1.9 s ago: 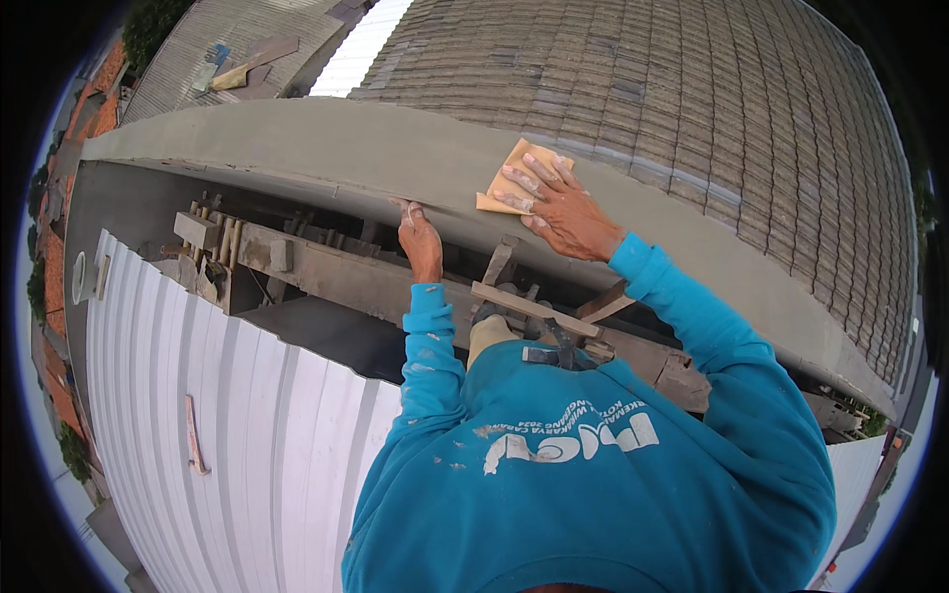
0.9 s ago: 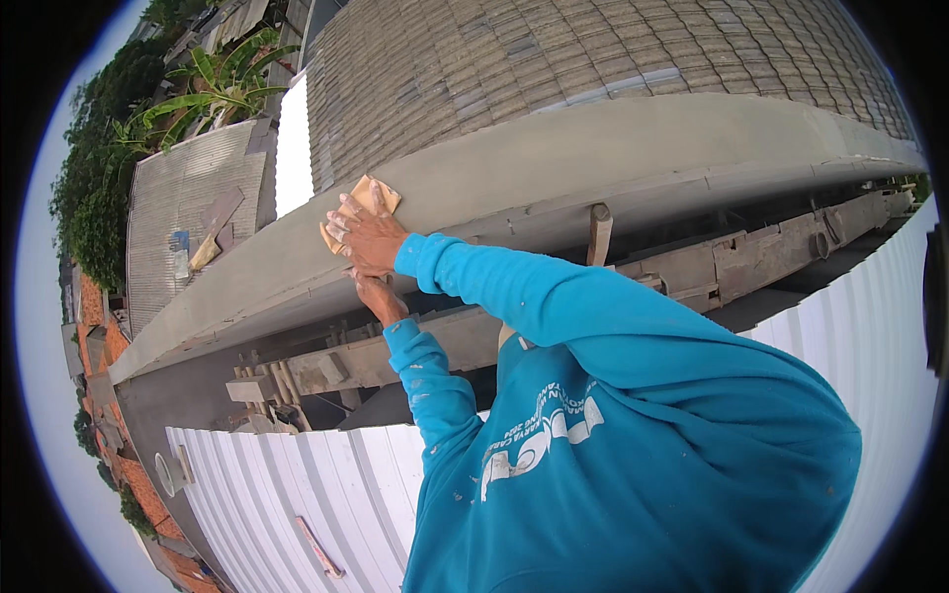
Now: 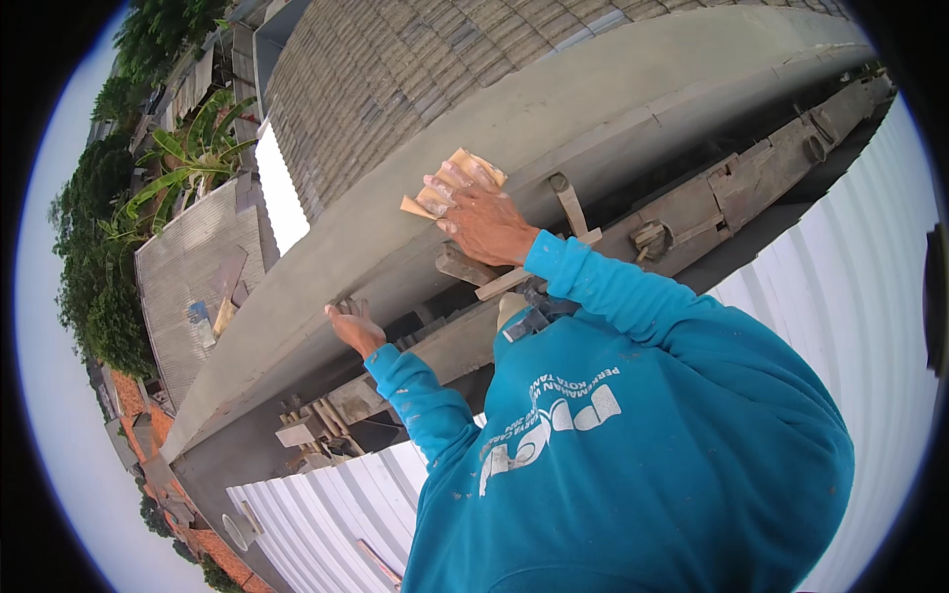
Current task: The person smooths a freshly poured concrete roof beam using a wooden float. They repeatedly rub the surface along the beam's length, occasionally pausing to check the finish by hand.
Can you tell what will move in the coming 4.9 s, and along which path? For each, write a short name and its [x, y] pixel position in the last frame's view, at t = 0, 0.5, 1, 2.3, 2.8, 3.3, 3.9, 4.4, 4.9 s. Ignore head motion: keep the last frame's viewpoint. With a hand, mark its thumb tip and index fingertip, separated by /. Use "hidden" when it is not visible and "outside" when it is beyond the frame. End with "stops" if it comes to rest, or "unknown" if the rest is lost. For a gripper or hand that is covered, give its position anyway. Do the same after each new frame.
tan cement-stained smoothing float pad: [454, 187] [436, 157] [602, 99] [695, 62] [613, 73] [652, 60] [738, 48] [756, 54] [600, 106]
left hand: [326, 305]/[331, 299] [326, 301]/[333, 297] [327, 298]/[331, 304] [328, 273]/[334, 282] [319, 287]/[338, 306] [321, 293]/[337, 307] [318, 284]/[334, 301] [317, 286]/[334, 306] [321, 274]/[348, 294]
right hand: [454, 215]/[436, 191] [431, 192]/[416, 167] [565, 126]/[555, 99] [674, 66]/[677, 61] [609, 89]/[605, 80] [645, 73]/[639, 61] [718, 46]/[724, 42] [729, 44]/[735, 41] [585, 132]/[573, 101]

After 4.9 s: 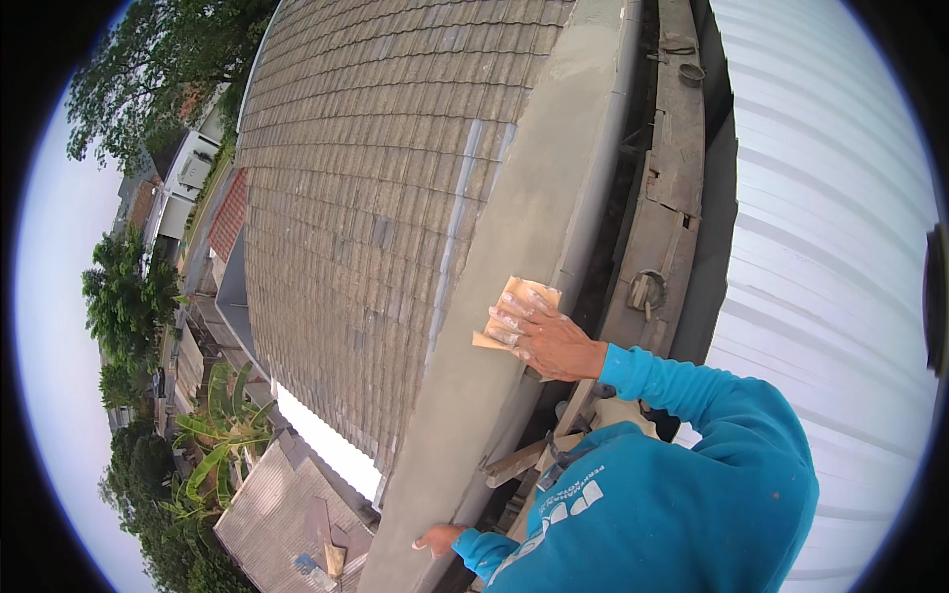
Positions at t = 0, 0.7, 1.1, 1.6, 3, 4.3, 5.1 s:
tan cement-stained smoothing float pad: [516, 314] [693, 326] [752, 367] [761, 377] [752, 393] [742, 355] [692, 335]
left hand: [407, 541]/[436, 539] [406, 524]/[429, 534] [416, 523]/[418, 518] [445, 507]/[449, 483] [502, 386]/[475, 351] [523, 377]/[500, 338] [519, 363]/[502, 325]
right hand: [521, 348]/[493, 328] [703, 333]/[688, 329] [770, 375]/[763, 363] [779, 391]/[775, 372] [765, 408]/[764, 395] [761, 367]/[753, 354] [721, 331]/[704, 319]

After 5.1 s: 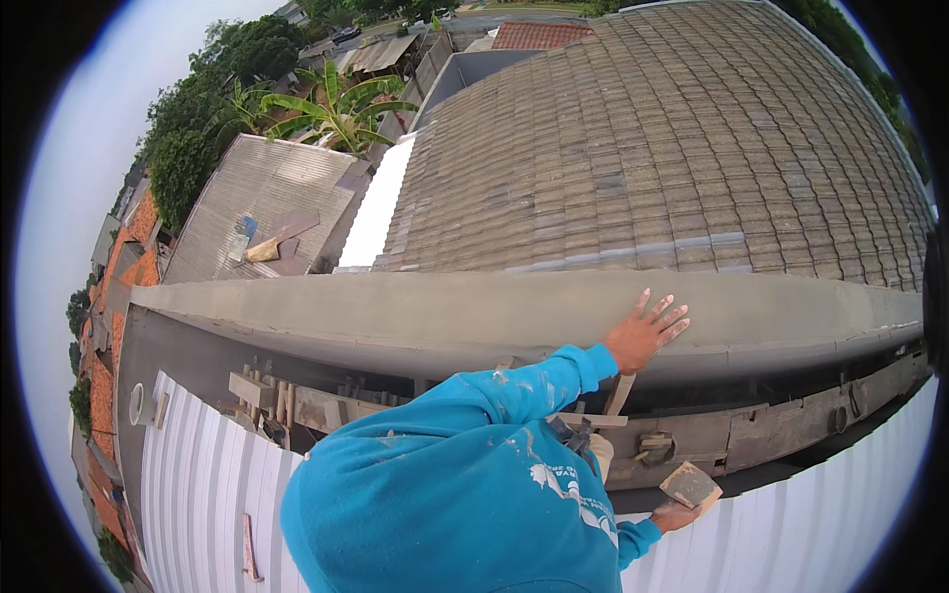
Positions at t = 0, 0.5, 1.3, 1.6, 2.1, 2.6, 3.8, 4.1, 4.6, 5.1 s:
tan cement-stained smoothing float pad: [690, 488] [675, 485] [693, 509] [691, 506] [691, 506] [688, 506] [678, 503] stops
right hand: [704, 507]/[702, 491] [690, 494]/[683, 488] [709, 519]/[705, 508] [709, 519]/[705, 505] [709, 520]/[704, 507] [705, 519]/[702, 506] [689, 518]/[688, 506] [687, 520]/[687, 508] stops

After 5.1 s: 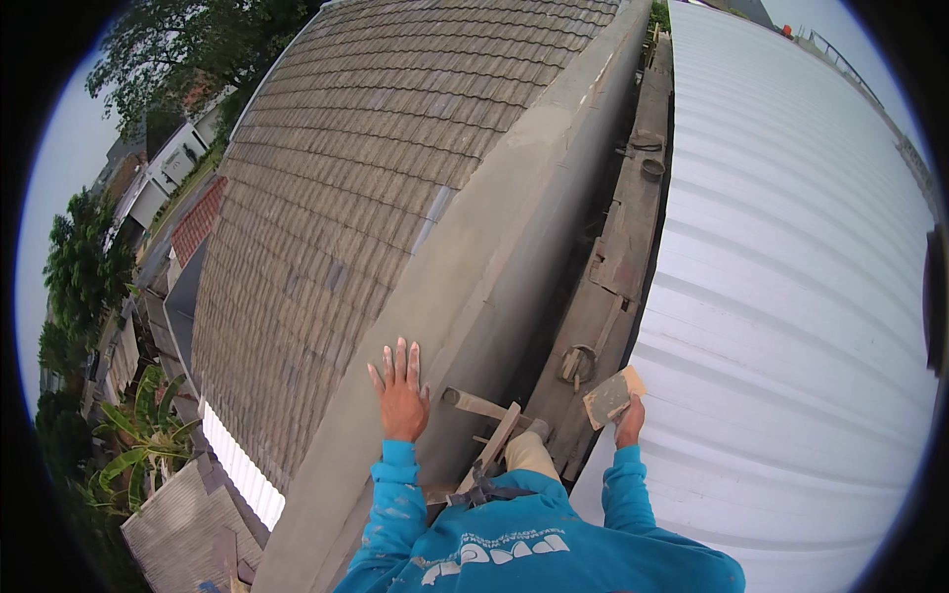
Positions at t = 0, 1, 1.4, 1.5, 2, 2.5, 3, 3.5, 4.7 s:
right hand: [634, 393]/[623, 388] [637, 387]/[626, 382] [638, 387]/[627, 382] [637, 387]/[626, 382] [638, 386]/[627, 382] [638, 386]/[629, 382] [639, 385]/[628, 383] [639, 385]/[628, 382] [646, 376]/[635, 372]

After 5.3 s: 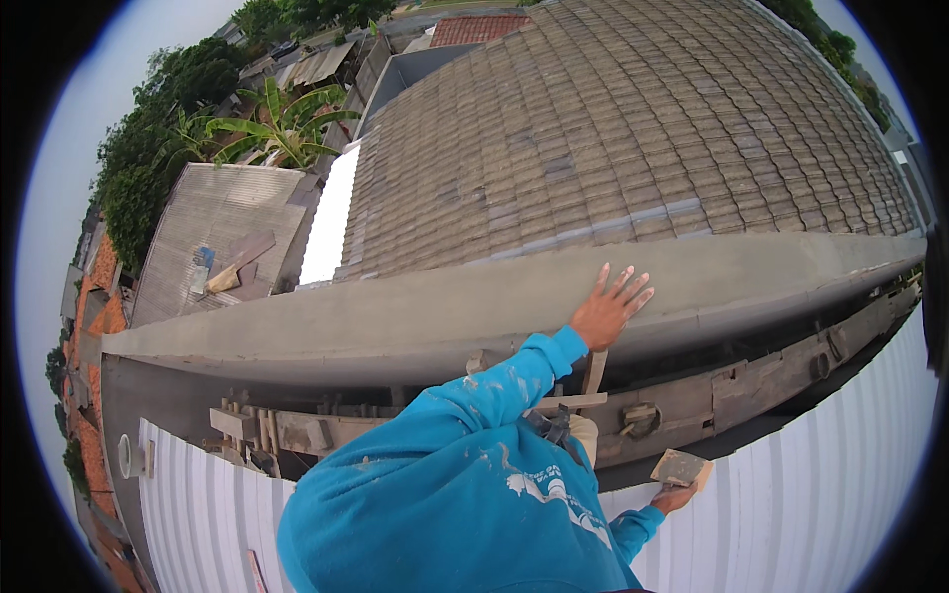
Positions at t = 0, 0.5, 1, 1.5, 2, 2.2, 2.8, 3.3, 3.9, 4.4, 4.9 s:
tan cement-stained smoothing float pad: [682, 470] [680, 472] [681, 471] [681, 470] [682, 470] [683, 469] [689, 463] [689, 446] [684, 440] [678, 419] [676, 413]
right hand: [699, 483]/[694, 471] [699, 484]/[693, 474] [699, 482]/[693, 472] [700, 484]/[694, 473] [700, 482]/[695, 472] [702, 479]/[697, 469] [704, 463]/[701, 454] [704, 447]/[700, 439] [701, 448]/[692, 439] [697, 422]/[690, 415] [693, 417]/[691, 414]

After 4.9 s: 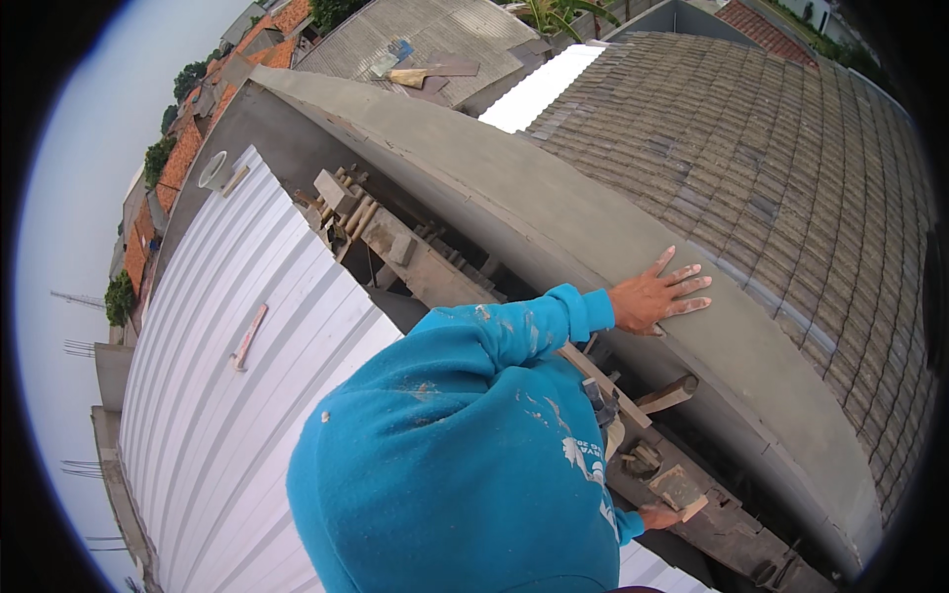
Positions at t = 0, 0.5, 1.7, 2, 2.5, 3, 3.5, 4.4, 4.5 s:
tan cement-stained smoothing float pad: [678, 492] [681, 490] [647, 500] [651, 474] [659, 444] [637, 447] [665, 422] stops
right hand: [684, 509]/[684, 504] [681, 505]/[686, 505] [652, 517]/[653, 505] [655, 485]/[650, 473] [656, 445]/[649, 439] [635, 443]/[629, 439] [661, 419]/[662, 421] stops

